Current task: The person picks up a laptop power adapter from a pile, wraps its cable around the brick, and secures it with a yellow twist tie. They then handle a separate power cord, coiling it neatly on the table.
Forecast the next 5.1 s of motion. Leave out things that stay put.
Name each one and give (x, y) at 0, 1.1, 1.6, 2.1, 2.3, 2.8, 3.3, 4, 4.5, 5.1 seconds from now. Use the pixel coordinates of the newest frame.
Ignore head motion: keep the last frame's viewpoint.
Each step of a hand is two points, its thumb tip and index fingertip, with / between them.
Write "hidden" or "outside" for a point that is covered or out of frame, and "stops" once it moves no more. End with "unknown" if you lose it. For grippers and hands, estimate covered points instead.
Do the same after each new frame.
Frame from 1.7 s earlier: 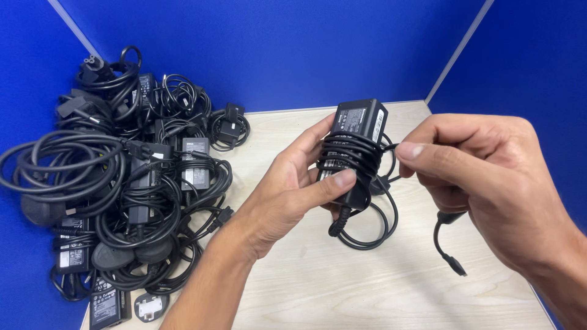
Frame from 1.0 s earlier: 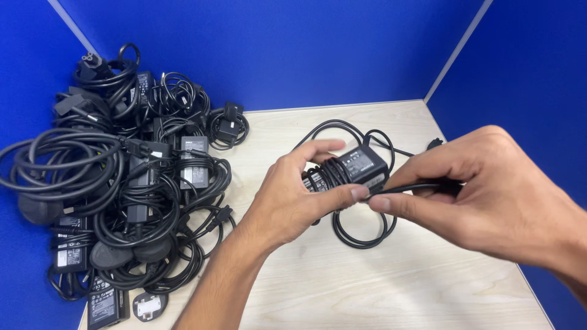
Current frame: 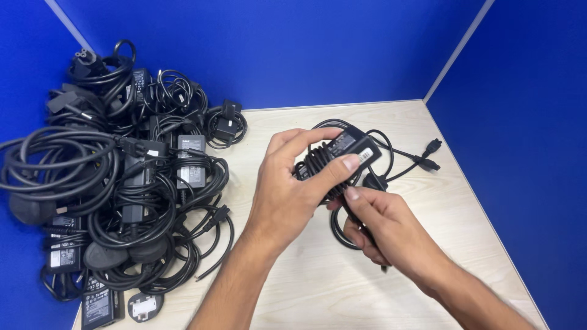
black laptop power adapter with yellow-tipped cable: (332, 165) (325, 179) (339, 175) (356, 172) (356, 179) (359, 193) (340, 191) (338, 171) (338, 152) (345, 142)
left hand: (353, 159)/(339, 134) (317, 138)/(339, 181) (330, 152)/(339, 150) (359, 151)/(351, 138) (336, 155)/(350, 155) (346, 161)/(342, 149) (335, 159)/(343, 138) (307, 142)/(334, 141) (310, 142)/(315, 136) (317, 134)/(321, 118)
right hand: (351, 192)/(334, 217) (439, 112)/(418, 94) (379, 112)/(380, 97) (375, 123)/(370, 114) (389, 129)/(373, 121) (388, 175)/(379, 164) (370, 179)/(350, 170) (378, 168)/(375, 154) (371, 161)/(379, 165) (376, 155)/(375, 143)

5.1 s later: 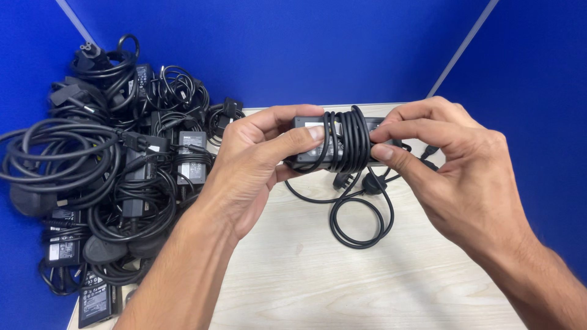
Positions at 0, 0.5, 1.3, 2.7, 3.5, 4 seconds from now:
black laptop power adapter with yellow-tipped cable: (346, 140) (338, 152) (345, 146) (342, 118) (355, 144) (340, 181)
left hand: (318, 132)/(323, 117) (314, 137)/(322, 128) (315, 141)/(318, 121) (307, 109)/(312, 96) (334, 150)/(324, 134) (323, 185)/(317, 173)
right hand: (377, 154)/(376, 142) (365, 156)/(361, 143) (415, 115)/(378, 119) (387, 116)/(383, 102) (383, 141)/(375, 133) (369, 192)/(360, 176)

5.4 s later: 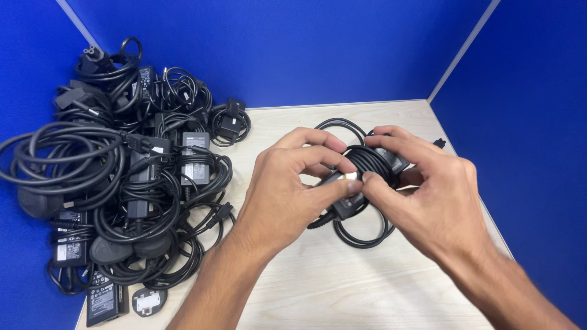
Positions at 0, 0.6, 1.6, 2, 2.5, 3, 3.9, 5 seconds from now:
black laptop power adapter with yellow-tipped cable: (367, 170) (371, 169) (372, 159) (371, 158) (334, 163) (334, 171) (335, 168) (155, 75)
left hand: (356, 186)/(352, 171) (361, 178)/(355, 167) (366, 180)/(357, 160) (365, 178)/(359, 164) (311, 155)/(298, 147) (299, 158)/(330, 185) (317, 183)/(334, 195) (102, 108)/(147, 124)
right hand: (374, 180)/(375, 145) (371, 184)/(377, 141) (383, 169)/(383, 134) (386, 164)/(383, 132) (361, 181)/(378, 128) (340, 177)/(340, 168) (342, 177)/(332, 172) (150, 77)/(143, 103)

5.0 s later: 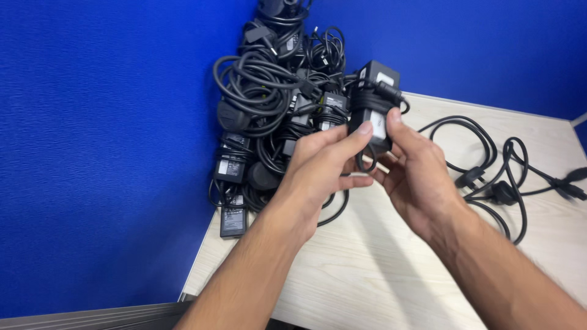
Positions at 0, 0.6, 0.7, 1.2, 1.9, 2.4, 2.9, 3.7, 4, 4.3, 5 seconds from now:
black laptop power adapter with yellow-tipped cable: (374, 104) (314, 92) (309, 90) (292, 102) (299, 120) stops
black power cord with three-pin plug: (503, 195) (503, 195) (503, 195) (503, 195) (503, 195) (503, 195) (503, 195) (488, 258) (494, 233) (543, 202) (473, 196)
left hand: (366, 127)/(378, 143) (327, 101)/(316, 91) (324, 103)/(294, 99) (345, 112)/(305, 83) (344, 128)/(330, 107) (409, 187)/(380, 171) (486, 212)/(443, 201) (474, 266)/(454, 247) (491, 214)/(488, 212) (583, 155)/(583, 155) (468, 158)/(473, 158)
right hand: (395, 109)/(369, 125) (321, 91)/(311, 107) (318, 91)/(310, 107) (310, 106)/(303, 110) (332, 115)/(322, 120) (449, 184)/(424, 190) (551, 233)/(528, 237) (504, 287)/(499, 286) (526, 259)/(509, 263) (530, 255)/(532, 261) (526, 211)/(508, 217)

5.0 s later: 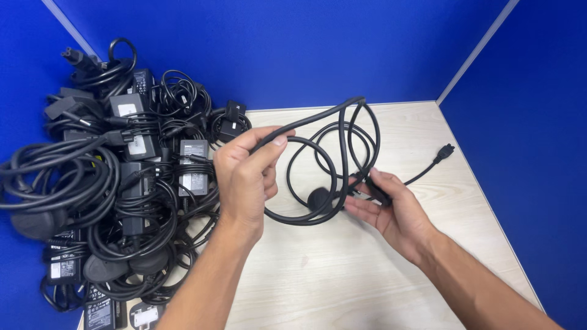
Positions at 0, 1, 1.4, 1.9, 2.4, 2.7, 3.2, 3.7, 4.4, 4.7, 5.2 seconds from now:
black power cord with three-pin plug: (330, 165) (311, 175) (329, 167) (317, 181) (316, 189) stops
black power cord with three-pin plug: (339, 160) (350, 146) (346, 128) (348, 149) stops
left hand: (283, 138)/(293, 135) (306, 180)/(303, 183) (317, 161)/(309, 157) (308, 199)/(275, 177) (290, 268)/(291, 207) (290, 277)/(295, 228) (295, 280)/(295, 230) (302, 282)/(306, 229) (303, 281)/(310, 228) (309, 287)/(310, 231) (314, 238)/(299, 233)
right hand: (374, 169)/(365, 177) (338, 177)/(347, 162) (349, 149)/(353, 135) (339, 228)/(348, 214) (316, 300)/(319, 246) (323, 306)/(323, 251) (331, 292)/(322, 246) (311, 293)/(330, 254) (314, 289)/(327, 265) (324, 292)/(332, 266) (322, 252)/(345, 209)

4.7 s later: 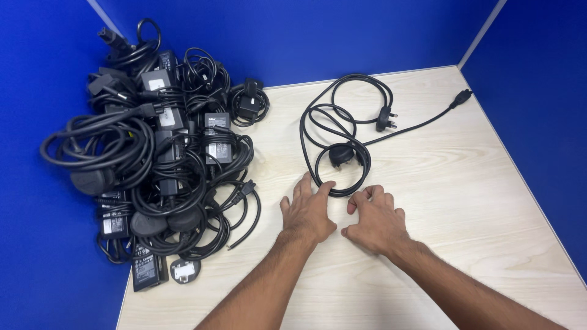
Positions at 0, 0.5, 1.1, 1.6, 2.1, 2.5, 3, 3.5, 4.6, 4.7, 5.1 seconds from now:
black power cord with three-pin plug: (336, 151) (332, 151) (422, 88) (322, 131) (338, 152) (366, 163) (350, 169) (366, 166) (351, 163) (348, 168) (355, 176)
left hand: (332, 232)/(332, 183) (335, 183)/(322, 180) (432, 88)/(413, 81) (308, 89)/(292, 83) (327, 160)/(290, 130) (382, 176)/(379, 208) (320, 142)/(330, 145) (353, 174)/(345, 169) (321, 164)/(320, 164) (337, 160)/(336, 160) (358, 173)/(358, 169)
right hand: (347, 236)/(353, 215) (344, 195)/(364, 156) (321, 187)/(323, 169) (368, 210)/(369, 192) (419, 171)/(405, 187) (464, 116)/(396, 146) (338, 222)/(337, 206) (358, 186)/(354, 187) (426, 165)/(416, 182) (402, 184)/(397, 189) (352, 186)/(362, 201)

